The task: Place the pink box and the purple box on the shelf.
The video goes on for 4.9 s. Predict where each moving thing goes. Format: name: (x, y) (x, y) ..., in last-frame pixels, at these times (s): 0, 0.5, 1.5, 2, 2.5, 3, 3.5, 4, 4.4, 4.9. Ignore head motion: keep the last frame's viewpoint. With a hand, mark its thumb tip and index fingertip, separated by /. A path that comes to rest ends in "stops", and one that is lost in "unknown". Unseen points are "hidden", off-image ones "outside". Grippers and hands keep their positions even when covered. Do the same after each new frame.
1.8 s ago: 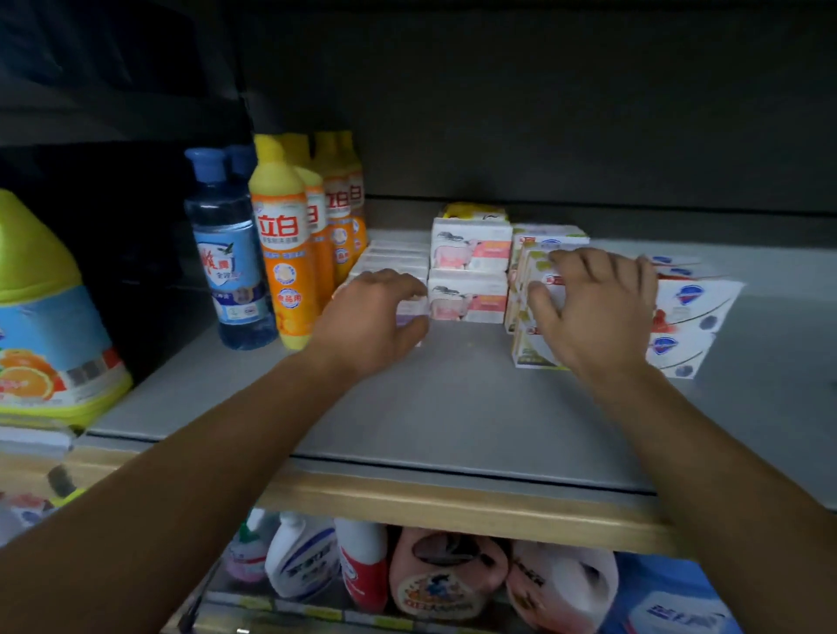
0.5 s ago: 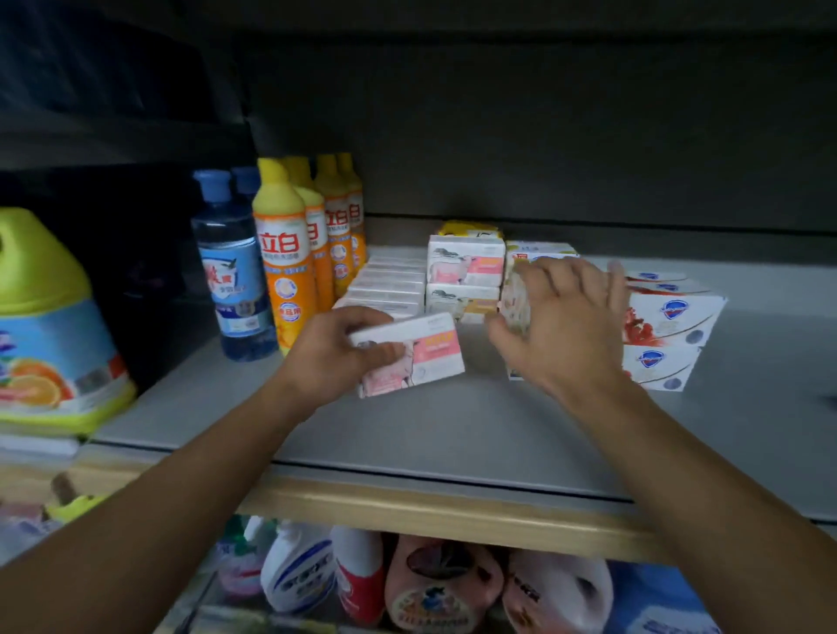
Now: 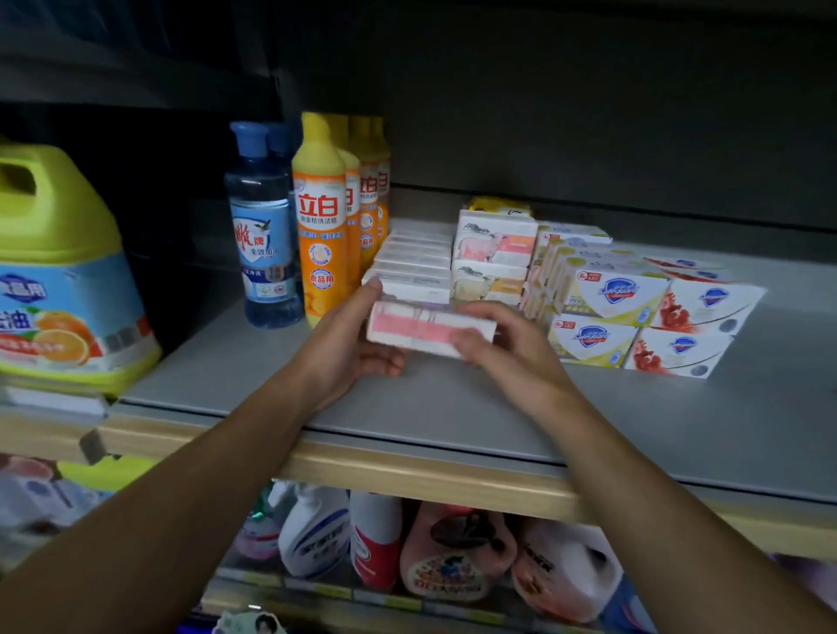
pink and white soap box: (430, 329) (445, 322) (444, 347) (436, 350) (421, 214) (413, 228) stops
left hand: (385, 282)/(415, 311) (389, 288)/(408, 303) (406, 312)/(418, 322) (394, 333)/(390, 318) (372, 366)/(361, 358) (374, 366)/(364, 353) (372, 368)/(366, 346) (376, 367)/(371, 336) (477, 271)/(471, 245) (494, 251)/(488, 208)
right hand: (453, 336)/(450, 316) (476, 320)/(467, 310) (461, 353)/(469, 315) (432, 356)/(430, 304) (418, 216)/(421, 180) (411, 222)/(415, 200) (407, 225)/(415, 194) (486, 381)/(498, 352) (482, 379)/(494, 361) (489, 377)/(495, 359)

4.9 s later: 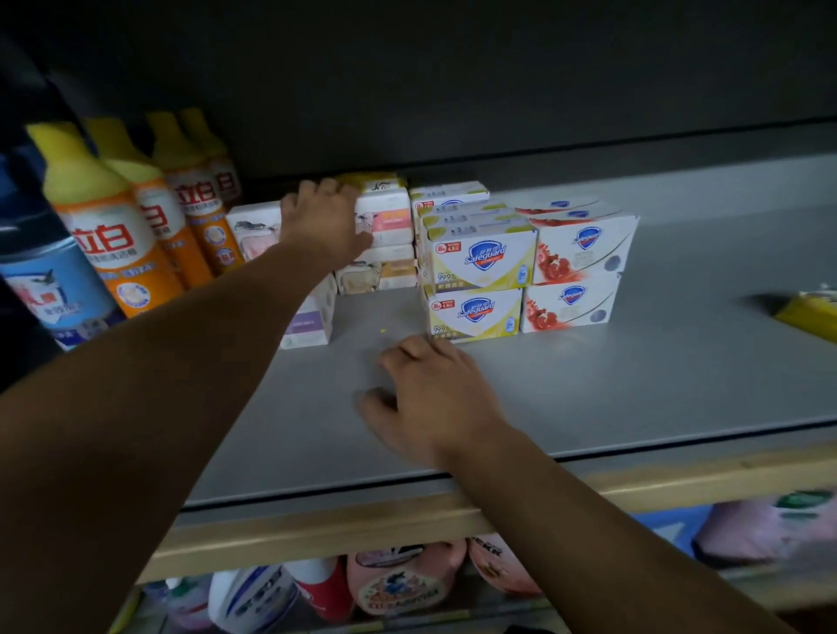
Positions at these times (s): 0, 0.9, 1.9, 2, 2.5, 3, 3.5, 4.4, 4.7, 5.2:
pink and white soap box: (377, 218) (272, 350) (265, 373) (260, 391) (256, 395) (249, 381) (280, 388) (274, 236) (274, 239) (284, 241)
left hand: (369, 236)/(353, 189) (259, 360)/(254, 330) (193, 381)/(221, 377) (195, 400)/(213, 357) (185, 400)/(205, 362) (163, 413)/(189, 349) (209, 392)/(218, 359) (186, 419)/(209, 382) (190, 418)/(208, 392) (198, 419)/(199, 396)
right hand: (367, 387)/(383, 361) (331, 397)/(330, 283) (282, 360)/(302, 370) (285, 373)/(293, 350) (290, 399)/(285, 359) (291, 394)/(289, 354) (282, 397)/(284, 339) (263, 241)/(259, 199) (262, 239)/(259, 204) (340, 200)/(356, 170)

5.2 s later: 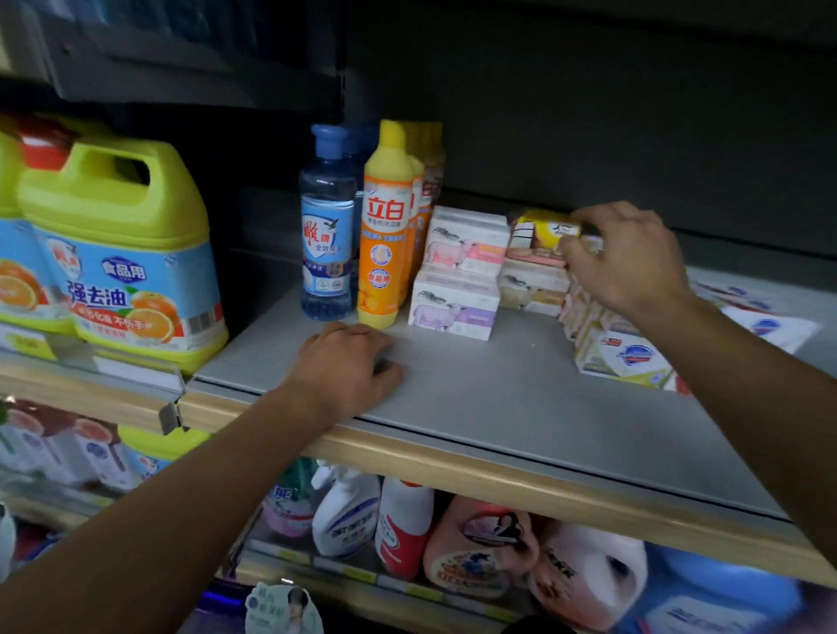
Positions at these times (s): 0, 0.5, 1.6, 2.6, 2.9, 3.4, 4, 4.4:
yellow soap packet: (543, 235) (543, 235) (583, 198) (501, 373) (502, 363) (510, 357) (702, 390) outside
left hand: (400, 365)/(388, 348) (532, 272)/(527, 245) (572, 205)/(558, 175) (476, 329)/(468, 351) (466, 326)/(463, 335) (459, 348)/(461, 320) (623, 372)/(621, 394) (812, 450)/(772, 432)
right hand: (568, 235)/(578, 214) (639, 281)/(639, 278) (634, 277)/(631, 274) (522, 345)/(508, 366) (522, 342)/(521, 371) (506, 379)/(518, 340) (639, 428)/(712, 336) outside

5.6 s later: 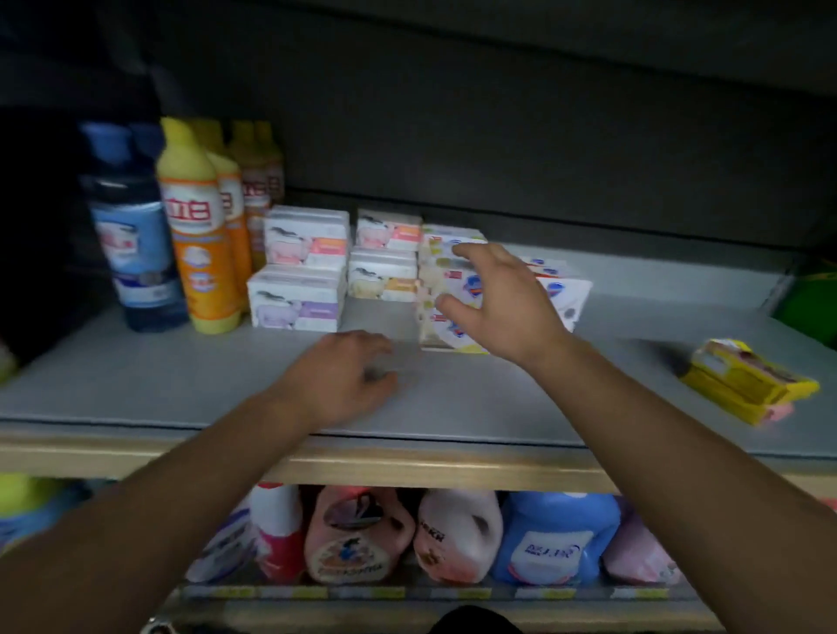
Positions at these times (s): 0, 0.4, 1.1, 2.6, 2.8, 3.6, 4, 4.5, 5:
orange and white soap box: (383, 277) (383, 277) (380, 276) (289, 332) (299, 337) (292, 341) (280, 356) (242, 352) (243, 350)
left hand: (399, 379)/(391, 354) (269, 359)/(261, 365) (274, 362)/(267, 351) (226, 305)/(258, 332) (234, 299)/(266, 342) (236, 341)/(254, 313) (253, 349)/(249, 314) (208, 347)/(214, 309) (210, 347)/(216, 308)
right hand: (439, 298)/(455, 248) (329, 284)/(349, 250) (378, 299)/(378, 252) (308, 342)/(323, 335) (337, 318)/(326, 351) (330, 371)/(327, 328) (310, 368)/(308, 325) (311, 306)/(306, 273) (328, 301)/(319, 275)

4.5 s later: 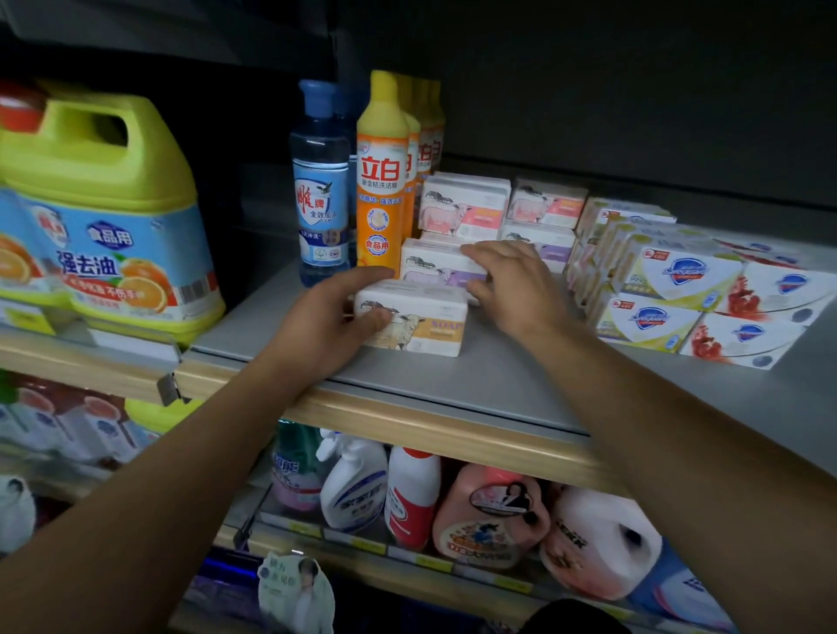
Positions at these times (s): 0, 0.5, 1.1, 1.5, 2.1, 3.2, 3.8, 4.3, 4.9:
orange and white soap box: (411, 319) (413, 317) (451, 268) (461, 215) (464, 219) stops
pink and white soap box: (545, 207) (545, 207) (545, 207) (545, 207) (545, 207) (545, 207) (543, 200) (555, 163) (504, 311)
left hand: (385, 310)/(391, 273) (387, 310)/(393, 272) (387, 292)/(373, 267) (430, 342)/(405, 321) (431, 337)/(411, 307) (454, 326)/(441, 301) (474, 318)/(458, 311) (472, 325)/(462, 307) (488, 310)/(494, 283)
right hand: (472, 278)/(467, 243) (488, 275)/(478, 246) (465, 276)/(461, 227) (478, 216)/(478, 181) (476, 219)/(483, 179) (539, 194)/(555, 152) (529, 217)/(548, 188) (561, 168)/(566, 140) (508, 299)/(500, 268)

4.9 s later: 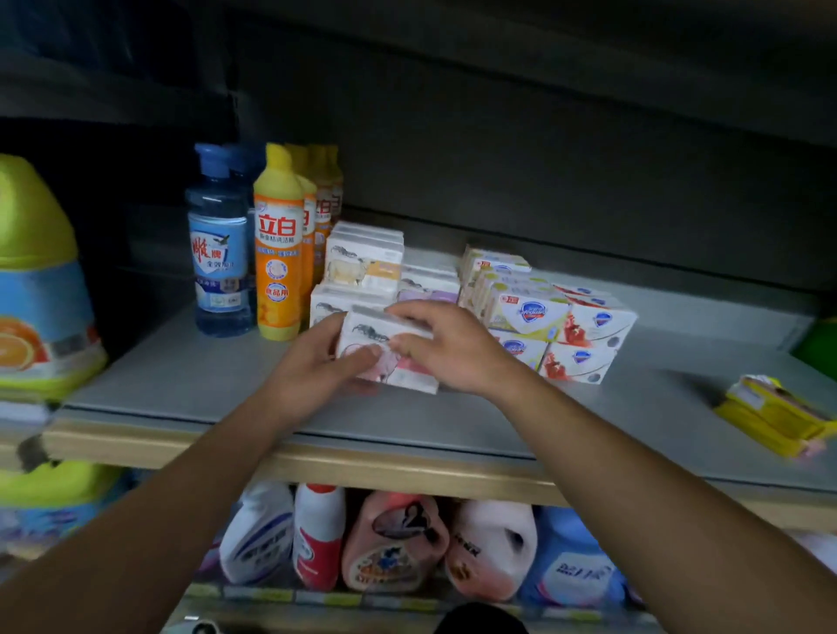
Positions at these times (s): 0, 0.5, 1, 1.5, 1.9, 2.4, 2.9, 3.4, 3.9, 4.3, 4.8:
pink and white soap box: (388, 350) (392, 360) (392, 363) (397, 367) (394, 367) (389, 381) (397, 345) (379, 268) (373, 263) stops
left hand: (374, 350)/(380, 326) (359, 330)/(368, 338) (360, 327)/(372, 334) (368, 373)/(370, 320) (352, 339)/(366, 337) (379, 365)/(375, 333) (400, 353)/(392, 306) (374, 272)/(376, 236) (376, 272)/(384, 233) (372, 261)/(383, 229) (375, 260)/(386, 231)
right hand: (391, 340)/(386, 313) (408, 360)/(414, 355) (412, 358)/(412, 359) (415, 377)/(431, 341) (414, 380)/(426, 344) (415, 366)/(421, 348) (496, 288)/(513, 266) (501, 301)/(513, 283) stops

